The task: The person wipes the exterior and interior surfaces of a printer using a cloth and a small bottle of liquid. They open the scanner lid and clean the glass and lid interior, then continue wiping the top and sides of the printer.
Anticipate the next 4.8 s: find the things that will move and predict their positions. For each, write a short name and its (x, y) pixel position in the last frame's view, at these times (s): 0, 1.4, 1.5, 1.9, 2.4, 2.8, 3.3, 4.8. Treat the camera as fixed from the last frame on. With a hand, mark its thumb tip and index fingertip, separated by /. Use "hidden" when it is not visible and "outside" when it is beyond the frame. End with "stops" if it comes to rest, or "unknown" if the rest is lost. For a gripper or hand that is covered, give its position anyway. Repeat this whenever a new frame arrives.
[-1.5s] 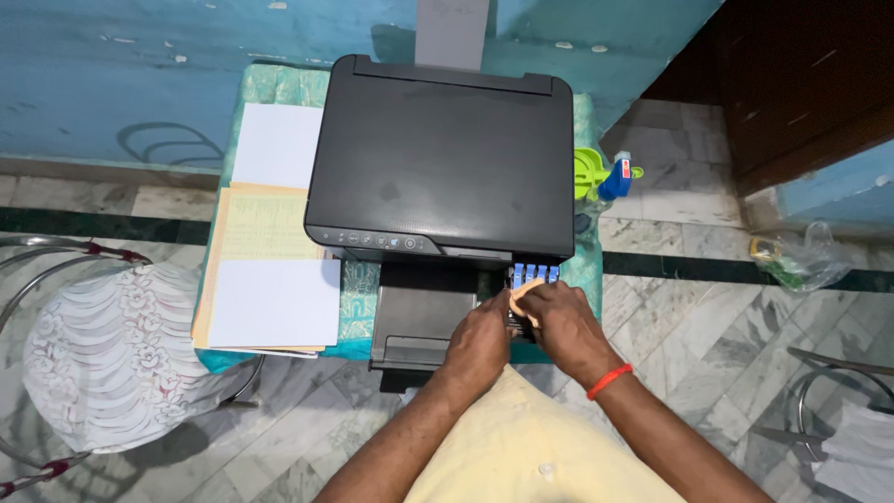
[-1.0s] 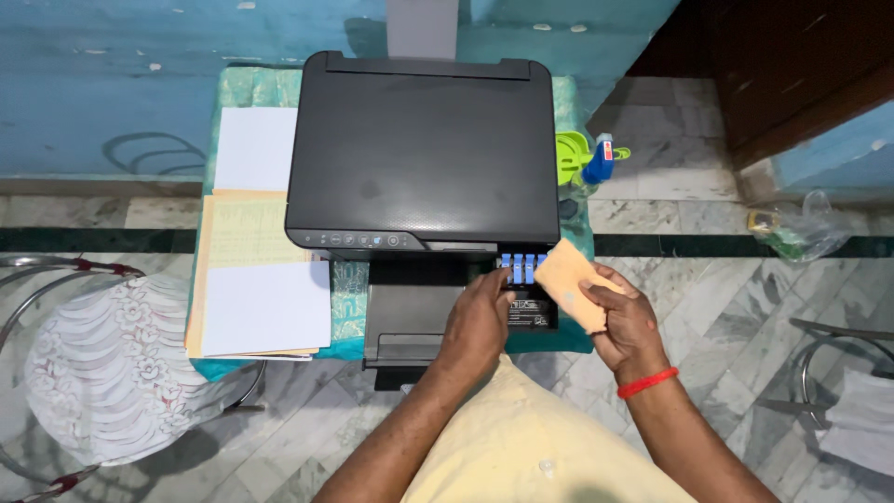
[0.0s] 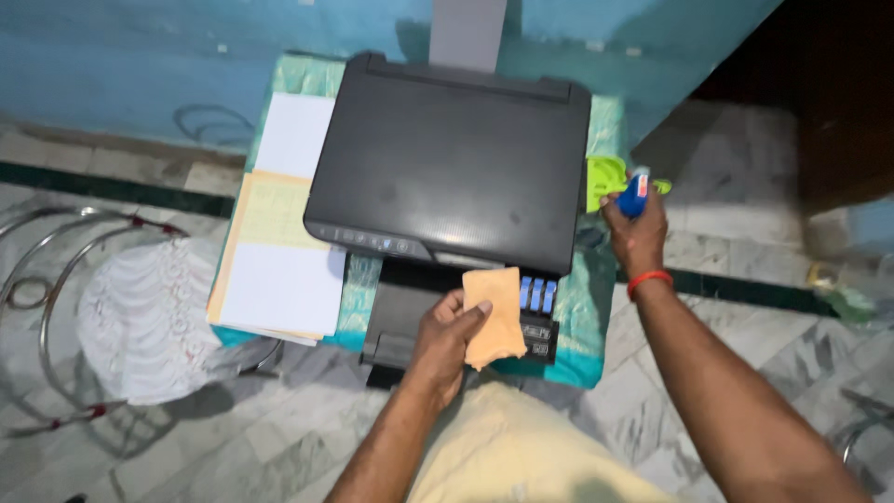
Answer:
orange cloth: (493, 317) (528, 342) (528, 343) (493, 324) (478, 317) (499, 308) (519, 307) (444, 310)
spray bottle with blue nozzle: (629, 200) (579, 378) (581, 381) (620, 321) (600, 308) (611, 288) stops
small green hand brush: (605, 183) (605, 183) (605, 183) (605, 183) (605, 183) (605, 183) (607, 183) (611, 333)
left hand: (486, 305)/(489, 298) (534, 330)/(541, 320) (534, 331)/(542, 319) (497, 312)/(501, 304) (479, 305)/(483, 294) (502, 295)/(504, 285) (519, 297)/(520, 287) (443, 299)/(449, 284)
right hand: (601, 202)/(627, 175) (552, 358)/(569, 363) (553, 361)/(568, 360) (593, 295)/(609, 284) (581, 304)/(608, 274) (635, 286)/(649, 255) (626, 188)/(625, 174) (646, 337)/(651, 320)

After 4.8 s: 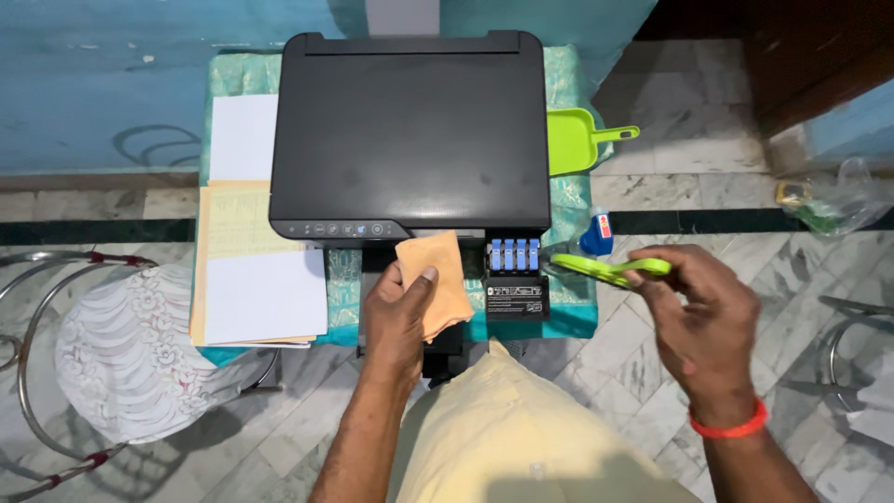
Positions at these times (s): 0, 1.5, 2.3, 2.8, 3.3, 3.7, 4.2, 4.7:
small green hand brush: (603, 270) (508, 273) (544, 289) (552, 293) (557, 303) (522, 286) (529, 312) (678, 166)
left hand: (432, 270)/(435, 256) (413, 273)/(416, 258) (427, 275)/(429, 259) (428, 273)/(431, 259) (442, 270)/(446, 258) (441, 259)/(444, 242) (436, 262)/(439, 247) (438, 267)/(442, 254)
right hand: (638, 269)/(640, 251) (526, 276)/(522, 262) (545, 262)/(555, 252) (547, 246)/(559, 249) (548, 251)/(561, 255) (540, 237)/(543, 240) (551, 250)/(546, 262) (768, 150)/(763, 151)

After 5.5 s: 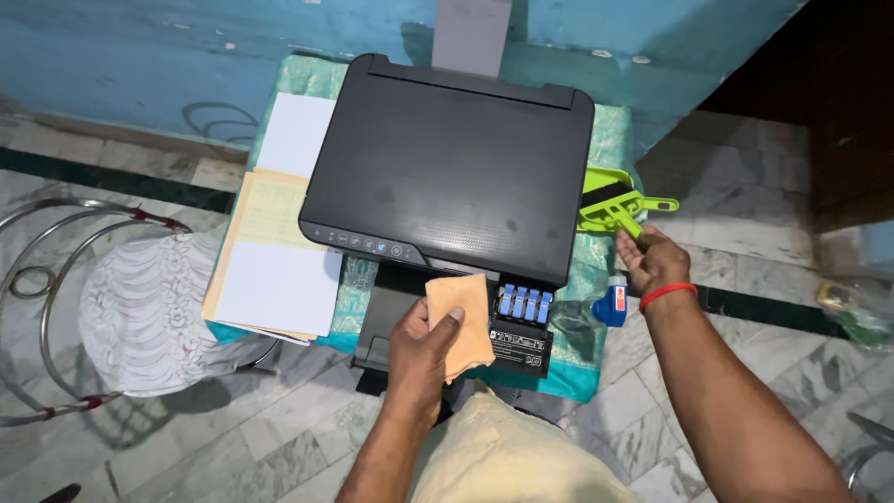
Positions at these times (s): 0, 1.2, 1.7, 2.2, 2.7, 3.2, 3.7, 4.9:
orange cloth: (461, 323) (516, 339) (565, 348) (544, 327) (500, 312) (523, 321) (508, 330) hidden
small green hand brush: (616, 208) (594, 230) stops
black ink tank cover: (520, 349) hidden (513, 353) (515, 352) (502, 350) (510, 348) (507, 350) (499, 342)
left hand: (460, 310)/(464, 300) (506, 327)/(519, 318) (488, 340)/(486, 320) (486, 356)/(482, 324) stops
right hand: (645, 236)/(642, 226) (532, 351)/(528, 338) (573, 346)/(581, 333) (547, 347)/(546, 322) (508, 345)/(501, 328) (536, 346)/(526, 327) (526, 346)/(507, 337) (502, 335)/(500, 315)

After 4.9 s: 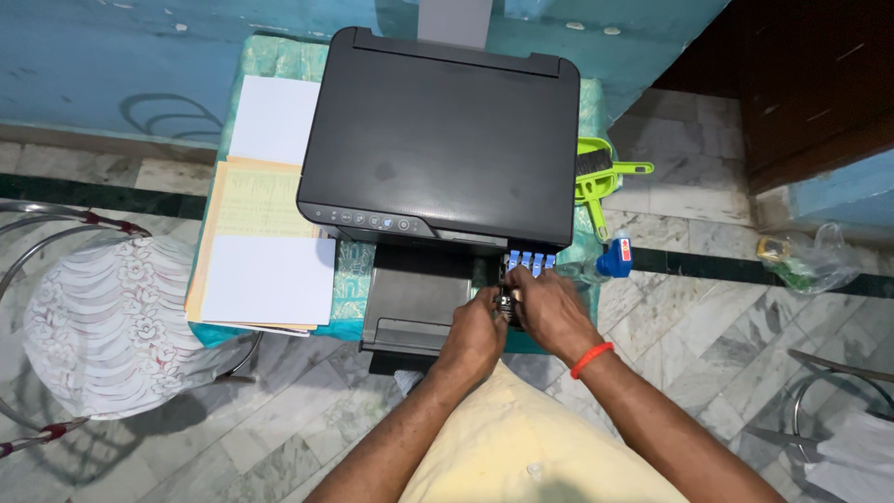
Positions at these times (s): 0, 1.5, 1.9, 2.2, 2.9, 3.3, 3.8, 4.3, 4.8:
orange cloth: hidden (530, 284) (586, 292) (624, 316) (528, 325) (521, 323) (518, 324) (560, 314) (593, 312)
black ink tank cover: (508, 307) (515, 309) (529, 307) (536, 300) (536, 283) (538, 285) (538, 286) (519, 296) (528, 305)
left hand: (503, 317)/(499, 293) (503, 310)/(496, 290) (505, 300)/(499, 287) (518, 282)/(511, 271) (523, 255)/(510, 262) (521, 267)/(512, 264) (522, 271)/(514, 268) (516, 276)/(512, 270) (508, 315)/(503, 276)
right hand: (515, 298)/(511, 279) (532, 289)/(529, 276) (604, 284)/(599, 261) (648, 317)/(646, 294) (549, 330)/(537, 317) (531, 326)/(525, 296) (532, 329)/(525, 300) (577, 334)/(575, 291) (601, 321)/(605, 291)

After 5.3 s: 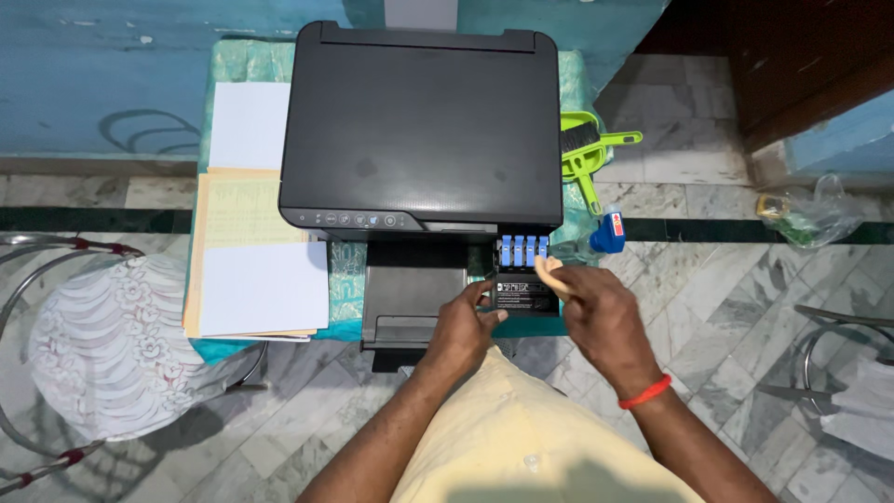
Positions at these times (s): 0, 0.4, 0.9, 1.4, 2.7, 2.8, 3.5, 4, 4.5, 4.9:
orange cloth: (550, 275) (512, 288) (543, 271) (537, 307) (496, 253) (487, 252) (485, 262) (496, 255) (490, 255) (528, 255)
black ink tank cover: (525, 295) (511, 302) (513, 292) (520, 289) (530, 288) (531, 289) (531, 287) (527, 288) (529, 288) (543, 288)
left hand: (503, 316)/(492, 285) (500, 316)/(494, 283) (498, 313)/(493, 288) (500, 315)/(492, 289) (475, 269)/(485, 242) (471, 266)/(478, 241) (479, 278)/(486, 256) (478, 269)/(491, 241) (479, 266)/(489, 246) (514, 283)/(520, 258)
right hand: (575, 301)/(560, 272) (523, 313)/(505, 307) (532, 309)/(532, 308) (554, 307)/(538, 300) (549, 302)/(560, 282) stops

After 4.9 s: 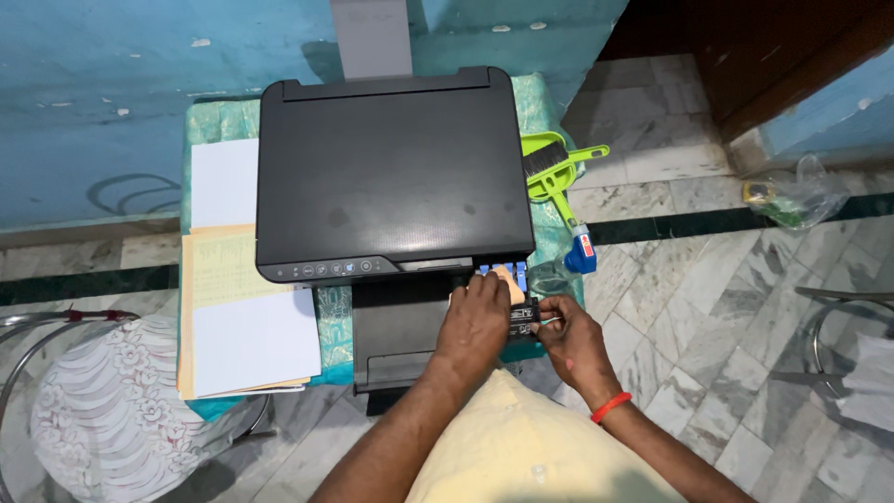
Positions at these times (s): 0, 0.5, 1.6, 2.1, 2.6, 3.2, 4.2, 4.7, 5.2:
orange cloth: (507, 284) (505, 265) (518, 264) (523, 268) (504, 267) (495, 268) (499, 268) (555, 313) (549, 268)
spray bottle with blue nozzle: (571, 260) (571, 260) (571, 260) (571, 260) (571, 260) (605, 265) (600, 286) (613, 285) (601, 284)
left hand: (496, 313)/(500, 288) (496, 294)/(501, 277) (508, 278)/(503, 261) (515, 289)/(516, 255) (485, 299)/(491, 269) (546, 288)/(544, 280) (550, 287)/(550, 278) (529, 326)/(549, 300) (537, 288)/(547, 265)
right hand: (533, 328)/(542, 308) (524, 326)/(532, 304) (526, 327)/(526, 304) (528, 327)/(527, 304) (564, 287)/(589, 267) (585, 270)/(600, 256) (583, 294)/(597, 267) (594, 292)/(605, 273) (584, 292)/(595, 262)

